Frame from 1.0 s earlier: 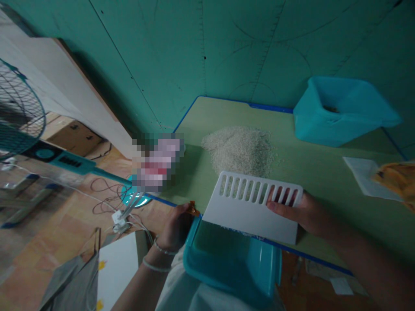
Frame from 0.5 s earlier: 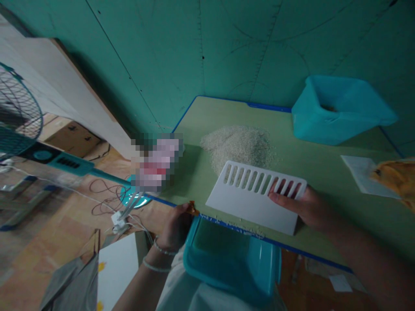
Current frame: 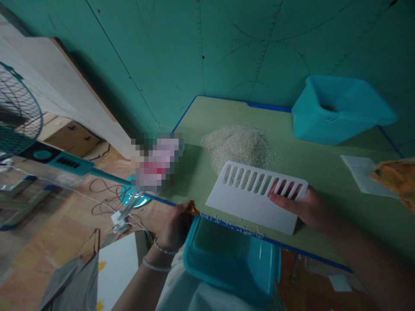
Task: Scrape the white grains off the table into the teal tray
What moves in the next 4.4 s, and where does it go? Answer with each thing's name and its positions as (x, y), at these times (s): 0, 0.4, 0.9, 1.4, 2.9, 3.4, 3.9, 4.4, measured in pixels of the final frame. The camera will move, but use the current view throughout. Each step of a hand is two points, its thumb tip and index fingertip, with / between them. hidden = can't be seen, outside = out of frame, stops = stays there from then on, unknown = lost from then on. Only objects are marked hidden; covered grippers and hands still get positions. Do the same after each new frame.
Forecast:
white slotted plastic scraper: (257, 197) (252, 204) (252, 205) (252, 207) (259, 183) (255, 192) (256, 193) (252, 196)
right hand: (265, 197)/(269, 198) (263, 205)/(263, 206) (263, 205)/(263, 206) (263, 207)/(260, 207) (271, 186)/(266, 184) (268, 192)/(261, 189) (271, 191)/(262, 189) (268, 197)/(261, 192)

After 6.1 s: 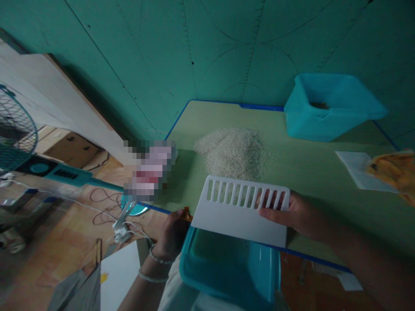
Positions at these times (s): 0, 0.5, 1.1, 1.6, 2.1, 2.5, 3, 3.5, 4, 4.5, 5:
white slotted plastic scraper: (243, 212) (263, 172) (254, 176) (250, 185) (251, 184) (247, 193) (247, 192) (251, 190) (249, 192) (245, 198) (244, 204)
left hand: (185, 212)/(192, 213) (187, 212)/(190, 211) (188, 211)/(193, 209) (186, 210)/(193, 208) (187, 211)/(192, 208) (187, 210)/(194, 204) (188, 210)/(193, 208) stops
right hand: (258, 213)/(254, 206) (281, 172)/(273, 170) (268, 180)/(262, 175) (265, 188)/(258, 182) (266, 188)/(260, 185) (264, 195)/(256, 190) (264, 196)/(257, 188) (265, 195)/(259, 187) (266, 198)/(257, 189) (260, 202)/(253, 195) (258, 207)/(251, 201)

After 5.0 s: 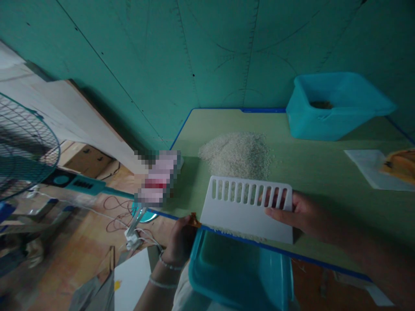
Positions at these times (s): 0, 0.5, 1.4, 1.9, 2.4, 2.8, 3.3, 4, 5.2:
white slotted plastic scraper: (249, 209) (249, 209) (251, 210) (250, 211) (250, 219) (262, 181) (262, 182) (252, 195) (252, 193)
right hand: (263, 212)/(257, 206) (264, 212)/(256, 206) (265, 210)/(259, 204) (265, 212)/(259, 205) (266, 222)/(258, 214) (277, 184)/(274, 176) (277, 186)/(279, 179) (269, 197)/(267, 191) (268, 196)/(270, 190)

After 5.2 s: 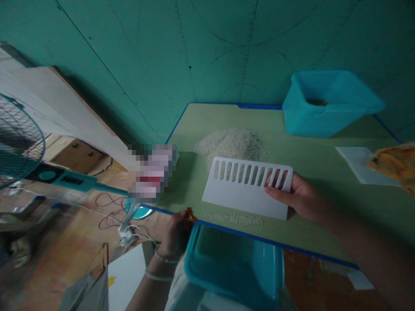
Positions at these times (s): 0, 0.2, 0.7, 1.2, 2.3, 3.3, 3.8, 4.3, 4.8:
white slotted plastic scraper: (248, 187) (247, 191) (245, 201) (244, 206) (259, 172) (245, 204) (248, 191) (246, 196) (242, 204)
right hand: (263, 190)/(266, 184) (262, 193)/(265, 188) (260, 204)/(261, 198) (260, 208)/(263, 207) (273, 175)/(274, 170) (260, 204)/(261, 203) (263, 194)/(264, 190) (260, 195)/(262, 196) (255, 202)/(260, 207)

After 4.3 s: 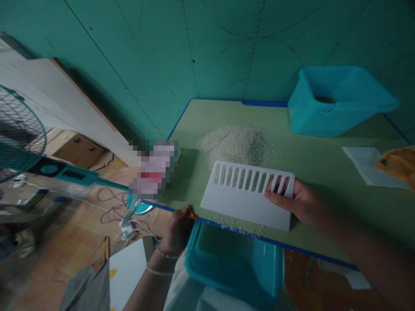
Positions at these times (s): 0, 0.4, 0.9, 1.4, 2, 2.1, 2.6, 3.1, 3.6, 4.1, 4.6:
white slotted plastic scraper: (249, 195) (244, 203) (245, 205) (243, 213) (268, 157) (268, 159) (255, 171) (244, 190) (249, 181) (249, 183) (246, 195)
right hand: (264, 194)/(266, 195) (259, 202)/(263, 207) (260, 206)/(263, 208) (257, 213)/(262, 216) (284, 173)/(282, 161) (284, 171)/(281, 158) (272, 176)/(272, 169) (267, 191)/(261, 184) (267, 185)/(265, 179) (268, 187)/(266, 181) (265, 199)/(269, 198)

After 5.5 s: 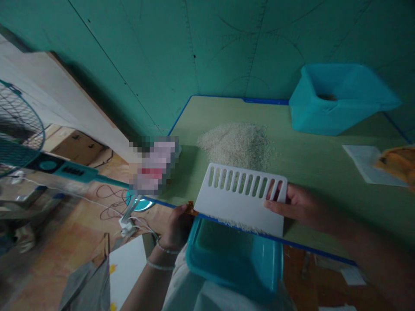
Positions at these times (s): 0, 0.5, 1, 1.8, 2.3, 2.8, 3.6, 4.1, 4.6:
white slotted plastic scraper: (243, 199) (242, 199) (243, 200) (244, 202) (244, 202) (249, 187) (248, 200) (253, 183) (263, 165)
right hand: (263, 204)/(266, 205) (262, 206)/(256, 202) (263, 207)/(256, 202) (264, 209)/(257, 203) (265, 210)/(256, 205) (268, 195)/(262, 189) (270, 202)/(260, 197) (274, 189)/(269, 182) (278, 173)/(281, 166)

